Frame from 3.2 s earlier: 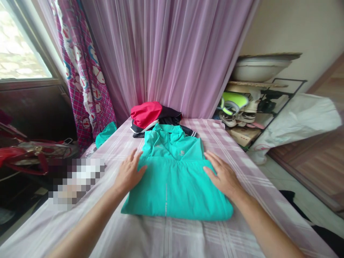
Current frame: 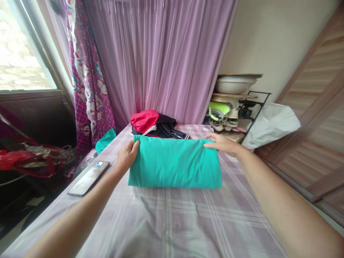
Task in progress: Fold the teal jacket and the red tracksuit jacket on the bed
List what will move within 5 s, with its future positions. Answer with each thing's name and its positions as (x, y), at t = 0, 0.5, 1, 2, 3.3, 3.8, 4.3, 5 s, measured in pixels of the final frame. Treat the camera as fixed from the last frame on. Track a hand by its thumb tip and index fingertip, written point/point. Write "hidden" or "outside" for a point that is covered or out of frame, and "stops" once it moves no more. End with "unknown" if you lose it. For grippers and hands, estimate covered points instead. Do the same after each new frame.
teal jacket: (175, 163) (169, 160) (170, 161) (182, 164) stops
smartphone with gold back: (89, 178) (89, 178) (89, 178) (89, 178) (107, 161) (138, 164) (141, 168) (144, 169)
left hand: (138, 141)/(140, 146) (147, 144)/(142, 138) (159, 144)/(158, 141) (150, 154)/(146, 148) (111, 156)/(110, 154) (129, 158)/(147, 157) (133, 161)/(152, 163) (135, 163)/(151, 164)
right hand: (202, 145)/(201, 140) (190, 146)/(189, 140) (173, 143)/(172, 138) (188, 160)/(192, 155) (200, 161)/(204, 159) (158, 179)/(154, 169) (154, 168)/(153, 157) (141, 185)/(138, 174)

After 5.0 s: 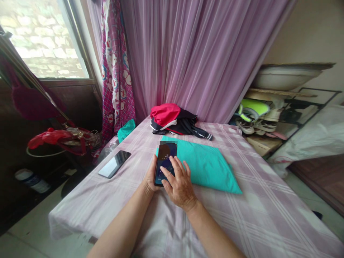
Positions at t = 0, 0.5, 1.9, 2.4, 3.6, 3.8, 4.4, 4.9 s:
smartphone with gold back: (166, 163) (165, 164) (165, 164) (165, 165) (168, 160) (169, 159) (168, 160) (163, 157)
left hand: (155, 156)/(172, 159) (156, 156)/(175, 159) (155, 154)/(174, 158) (156, 155)/(174, 158) (156, 152)/(178, 155) (156, 152)/(179, 155) (154, 151)/(182, 157) (151, 150)/(171, 154)
right hand: (163, 180)/(161, 168) (169, 178)/(165, 169) (184, 172)/(178, 163) (177, 175)/(171, 165) (189, 171)/(184, 157) (190, 171)/(185, 158) (188, 172)/(183, 159) (186, 172)/(181, 160)

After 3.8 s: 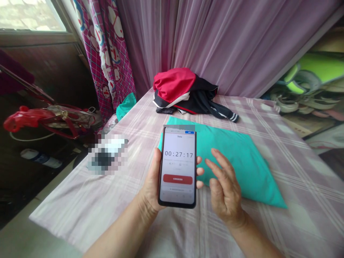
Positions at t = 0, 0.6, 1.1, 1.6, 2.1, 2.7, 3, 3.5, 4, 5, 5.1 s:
teal jacket: (231, 158) (231, 158) (231, 158) (231, 158) (231, 158) (231, 158) (231, 158) (231, 158) (231, 158) (212, 160) (211, 157)
smartphone with gold back: (178, 166) (181, 171) (171, 160) (118, 138) (112, 145) (111, 137) (114, 138) (114, 137) (111, 144) (106, 147) (106, 147)
left hand: (157, 147)/(195, 156) (154, 147)/(201, 158) (150, 143)/(181, 148) (117, 130)/(122, 133) (120, 150)/(109, 145) (83, 131)/(114, 129) (85, 134)/(113, 130) (89, 132)/(115, 133) (116, 151)/(107, 146) (165, 138)/(159, 141) (167, 137)/(161, 144)
right hand: (212, 179)/(206, 160) (206, 177)/(201, 161) (203, 174)/(196, 158) (201, 179)/(195, 165) (230, 184)/(227, 169) (236, 184)/(232, 168) (236, 184)/(232, 168) (236, 184)/(232, 168) (238, 180)/(235, 166) unknown

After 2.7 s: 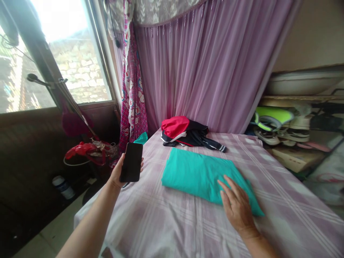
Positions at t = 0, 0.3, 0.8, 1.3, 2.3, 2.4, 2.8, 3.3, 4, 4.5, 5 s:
teal jacket: (204, 177) (204, 177) (204, 177) (204, 177) (203, 176) (203, 176) (203, 175) (233, 182) (228, 183) stops
smartphone with gold back: (132, 163) (133, 164) (133, 163) (128, 171) (124, 173) stops
left hand: (126, 153)/(139, 154) (126, 155)/(138, 155) (128, 154)/(139, 157) (137, 171)/(130, 168) (170, 162)/(167, 166) (172, 162)/(168, 168) (176, 161)/(170, 162) (196, 170)/(191, 161) (208, 145)/(210, 140) (200, 144)/(204, 146) unknown

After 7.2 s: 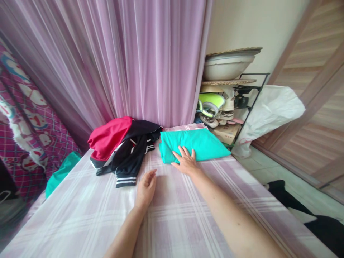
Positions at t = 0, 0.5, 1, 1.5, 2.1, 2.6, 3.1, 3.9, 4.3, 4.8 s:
red and black tracksuit jacket: (118, 142) (118, 142) (118, 142) (118, 142) (119, 141) (120, 140) (120, 140) (121, 174) (118, 180) (150, 185)
left hand: (155, 176)/(156, 172) (155, 175)/(157, 172) (154, 175)/(157, 172) (151, 174)/(153, 172) (102, 161)/(98, 162) (104, 159)/(97, 157) (107, 160)/(101, 159) (138, 222)/(139, 228) (137, 231)/(141, 234) (90, 214)/(94, 200)
right hand: (172, 161)/(173, 151) (191, 157)/(192, 148) (195, 163)/(194, 155) (192, 182)/(191, 174) (193, 181)/(192, 174) (193, 181)/(192, 174) (193, 181)/(192, 174) (187, 189)/(183, 175) (155, 218)/(148, 214) (232, 174)/(227, 164)

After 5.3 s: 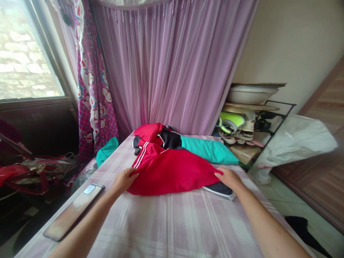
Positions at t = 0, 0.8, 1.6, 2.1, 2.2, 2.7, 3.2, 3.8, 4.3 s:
red and black tracksuit jacket: (172, 171) (169, 184) (167, 200) (169, 203) (169, 205) (173, 204) (169, 204) (172, 191) (172, 176)
left hand: (137, 176)/(139, 176) (153, 186)/(154, 190) (172, 188)/(176, 187) (172, 190)/(172, 173) (175, 194)/(178, 178) (153, 208)/(148, 210) (150, 155)/(154, 143) (143, 159)/(143, 157) (142, 132)/(136, 132)
right hand: (216, 173)/(215, 170) (191, 168)/(188, 168) (205, 183)/(204, 180) (210, 191)/(209, 193) (215, 195)/(217, 199) (211, 182)/(209, 177) (193, 176)/(194, 172) (225, 151)/(224, 151) (236, 124)/(239, 119)

